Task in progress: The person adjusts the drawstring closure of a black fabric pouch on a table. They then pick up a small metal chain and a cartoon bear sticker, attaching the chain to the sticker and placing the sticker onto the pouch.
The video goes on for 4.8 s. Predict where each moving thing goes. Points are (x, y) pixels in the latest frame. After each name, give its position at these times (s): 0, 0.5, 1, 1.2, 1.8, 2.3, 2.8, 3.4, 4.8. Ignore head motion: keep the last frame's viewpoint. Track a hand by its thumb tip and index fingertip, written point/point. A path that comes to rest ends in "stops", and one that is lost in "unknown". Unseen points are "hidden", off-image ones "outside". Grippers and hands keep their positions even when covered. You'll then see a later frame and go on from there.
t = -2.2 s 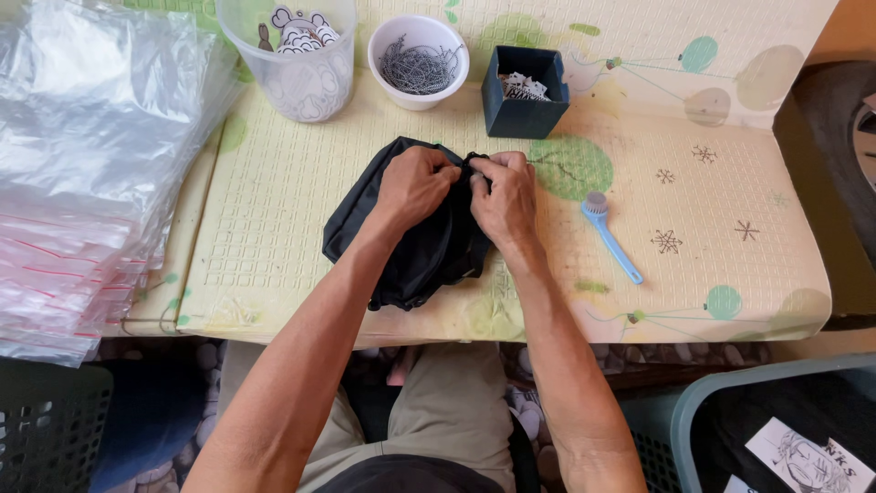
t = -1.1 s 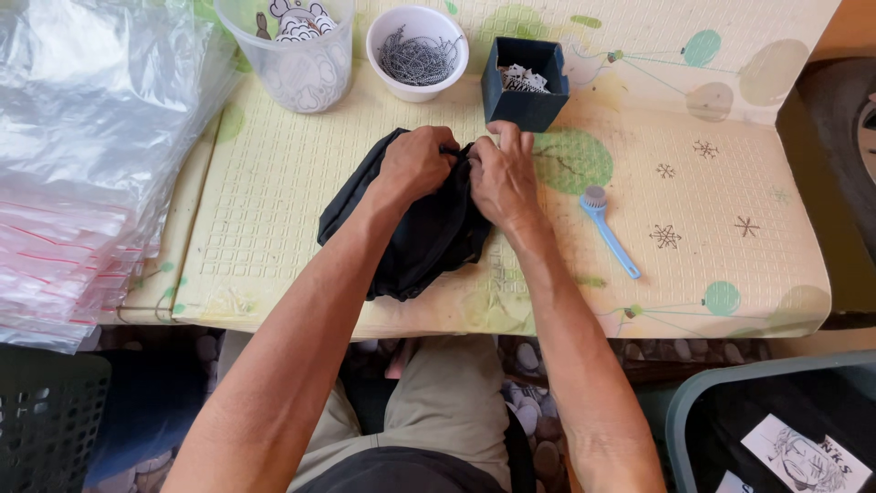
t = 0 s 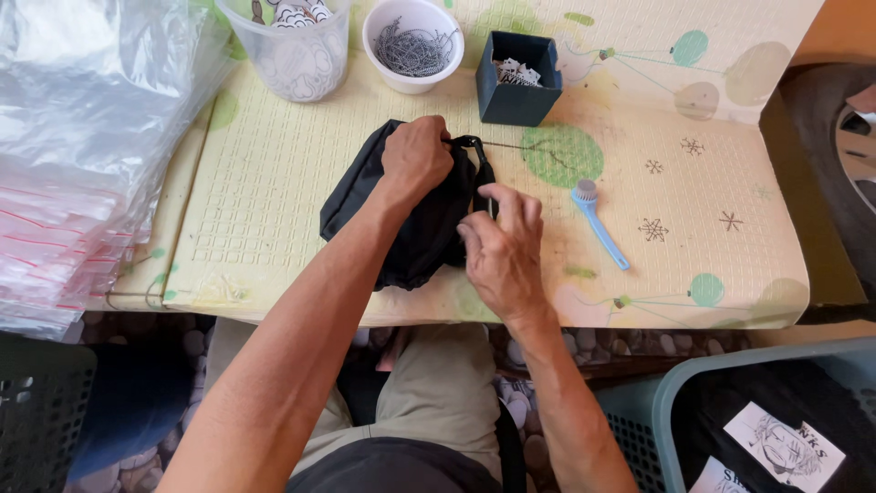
left hand: (444, 145)/(446, 141) (446, 146)/(444, 142) (449, 149)/(446, 142) (449, 173)/(444, 146) (456, 202)/(448, 194) (452, 204)/(446, 194) (454, 200)/(449, 191) (456, 204)/(453, 189) (445, 249)/(420, 211)
right hand: (462, 227)/(468, 232) (424, 264)/(424, 263) (450, 278)/(464, 234) (462, 269)/(453, 250) (426, 262)/(429, 249) (457, 230)/(467, 210) (462, 229)/(466, 226) (434, 275)/(432, 275) (454, 192)/(450, 176)

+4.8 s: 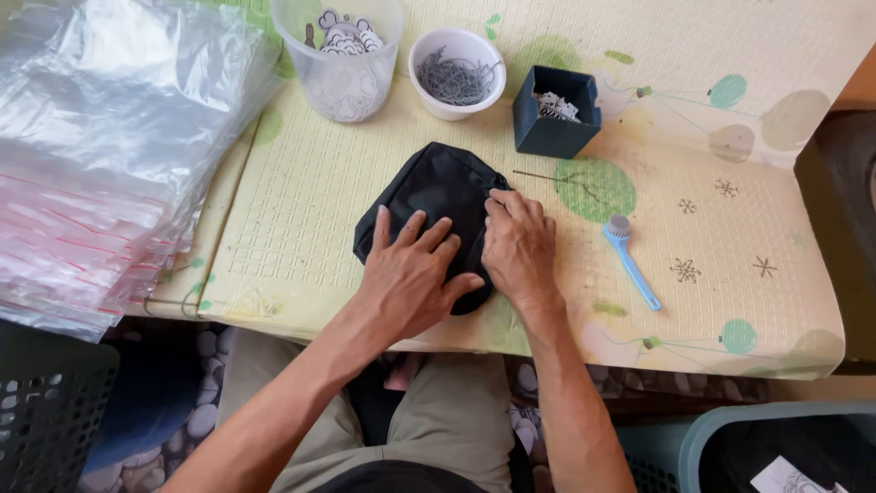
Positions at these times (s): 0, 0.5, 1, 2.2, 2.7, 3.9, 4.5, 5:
black fabric pouch: (435, 222) (457, 235) (456, 236) (436, 243) stops
left hand: (480, 282)/(456, 241) (428, 258)/(420, 246) (421, 258)/(434, 239) (417, 252)/(395, 212) (415, 253)/(387, 199) (392, 227)/(359, 179) (390, 223)/(361, 178) (386, 219)/(356, 177)
right hand: (489, 223)/(485, 206) (511, 249)/(517, 231) (449, 265)/(442, 238) (478, 264)/(501, 235) (471, 273)/(500, 238) (474, 77)/(473, 71) (471, 60)/(461, 65) (488, 55)/(489, 51)

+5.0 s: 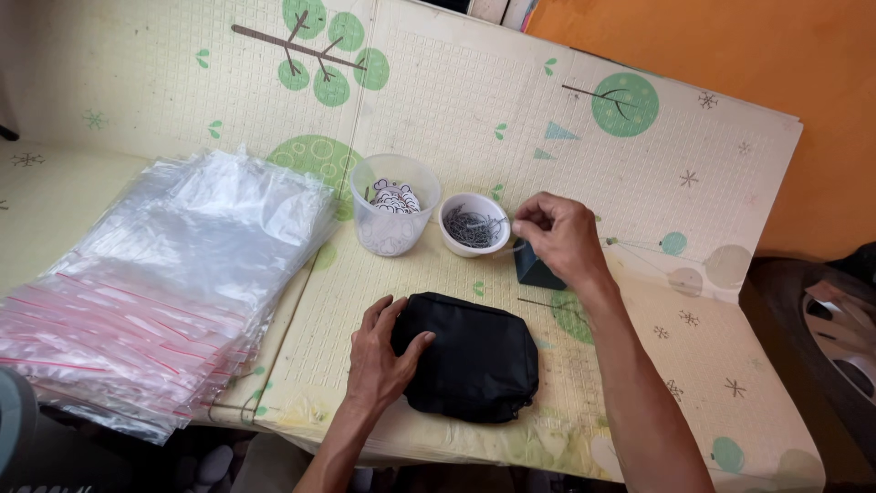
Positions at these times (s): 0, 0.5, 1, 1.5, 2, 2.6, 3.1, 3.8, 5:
small metal ball chain: (517, 241) (469, 326) (469, 326) (469, 326) (469, 326) (469, 326) (479, 328) (492, 330) (525, 375)
brown and white cartoon sticker: hidden hidden hidden hidden (393, 195) (400, 181) (459, 321) (464, 349) (458, 355)
left hand: (430, 335)/(405, 300) (432, 329)/(407, 299) (428, 332)/(408, 301) (430, 332)/(410, 301) (430, 333)/(410, 303) (432, 333)/(410, 305) (429, 333)/(423, 308) (447, 358)/(456, 350) (525, 378)/(531, 358)
right hand: (512, 225)/(514, 223) (458, 262)/(453, 266) (397, 211)/(394, 205) (397, 214)/(399, 208) (398, 181)/(395, 185) (416, 164)/(413, 162) (473, 336)/(472, 326) (511, 342)/(507, 340) (530, 371)/(531, 376)

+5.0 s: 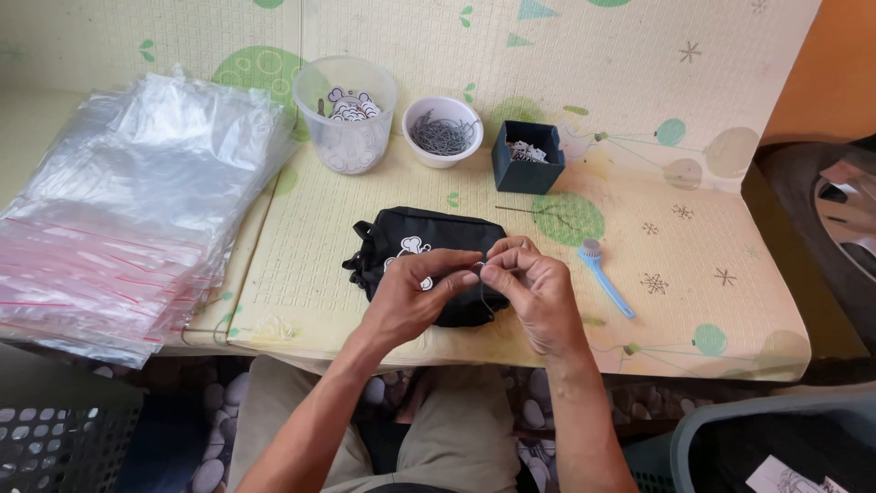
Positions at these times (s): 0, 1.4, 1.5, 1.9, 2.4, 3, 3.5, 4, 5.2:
small metal ball chain: (482, 275) (496, 313) (494, 313) (493, 307) (494, 306) (479, 296) (487, 328) (514, 341) (500, 377)
left hand: (475, 276)/(482, 255) (501, 314)/(495, 302) (502, 317)/(496, 305) (499, 319)/(493, 307) (496, 314)/(498, 306) (491, 312)/(485, 318) (495, 332)/(488, 341) (513, 357)/(509, 367) (498, 366)/(494, 345)
right hand: (481, 269)/(484, 274) (494, 273)/(492, 276) (493, 275)/(491, 272) (497, 271)/(500, 267) (503, 272)/(503, 267) (520, 287)/(509, 278) (493, 287)/(484, 291) (532, 316)/(527, 318) (502, 365)/(516, 360)

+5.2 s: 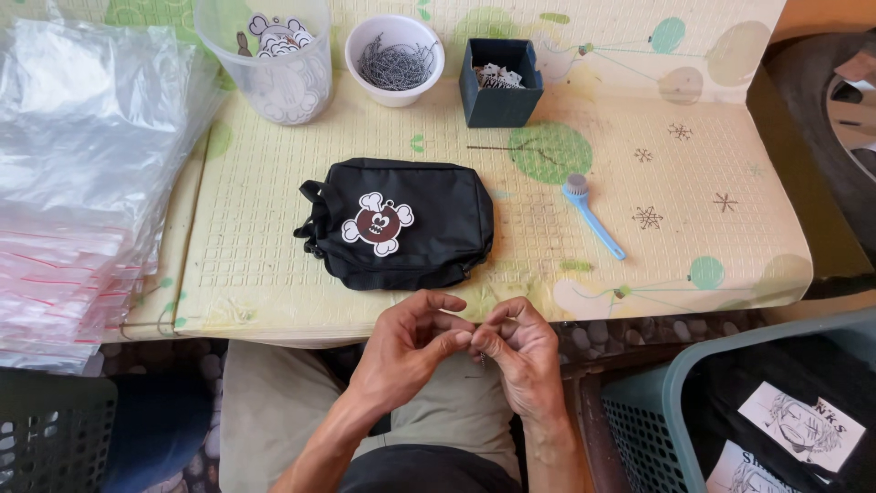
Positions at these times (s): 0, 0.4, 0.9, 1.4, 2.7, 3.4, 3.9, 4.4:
small metal ball chain: (476, 342) (467, 324) (470, 316) (470, 317) (487, 264) (471, 251) (478, 212) (494, 222)
left hand: (470, 336)/(465, 311) (465, 324)/(461, 318) (462, 314)/(464, 318) (462, 318)/(462, 318) (450, 217)/(448, 206) (449, 215)/(457, 209) (458, 241)/(460, 212) (461, 233)/(462, 206)
right hand: (476, 332)/(492, 324) (472, 332)/(471, 324) (483, 330)/(480, 317) (477, 332)/(479, 317) (494, 263)/(492, 270) (477, 247)/(478, 250) (486, 210)/(485, 215) (506, 220)/(499, 222)

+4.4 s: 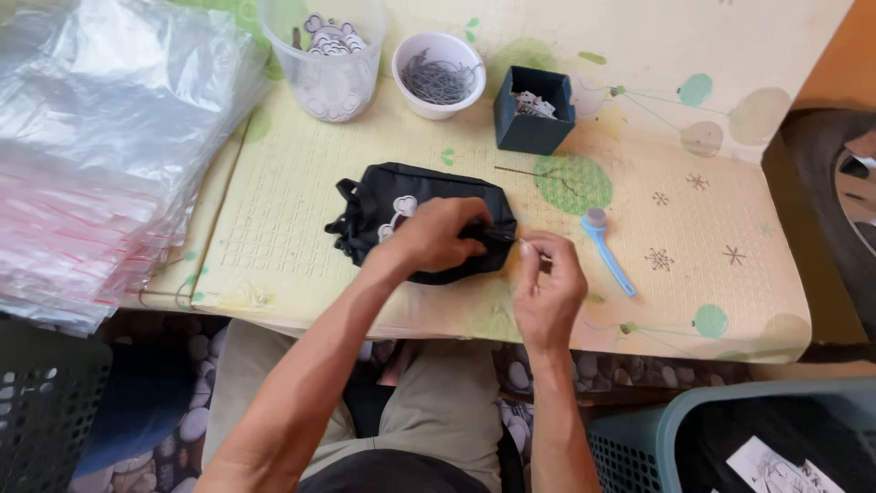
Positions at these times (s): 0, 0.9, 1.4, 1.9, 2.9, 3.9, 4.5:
black fabric pouch: (428, 222) (447, 229) (444, 226) (449, 220) (474, 216) stops
small metal ball chain: (521, 242) (409, 285) (411, 277) (436, 256) (453, 258) (440, 266) (439, 268)
left hand: (485, 248)/(489, 223) (372, 276)/(365, 259) (369, 258)/(373, 250) (385, 241)/(388, 233) (423, 252)/(420, 243) (429, 263)/(415, 259) (423, 264)/(416, 265)
right hand: (534, 242)/(527, 243) (414, 281)/(414, 286) (414, 273)/(415, 283) (442, 252)/(441, 262) (448, 217)/(447, 221) (442, 265)/(446, 273) (444, 263)/(450, 270)

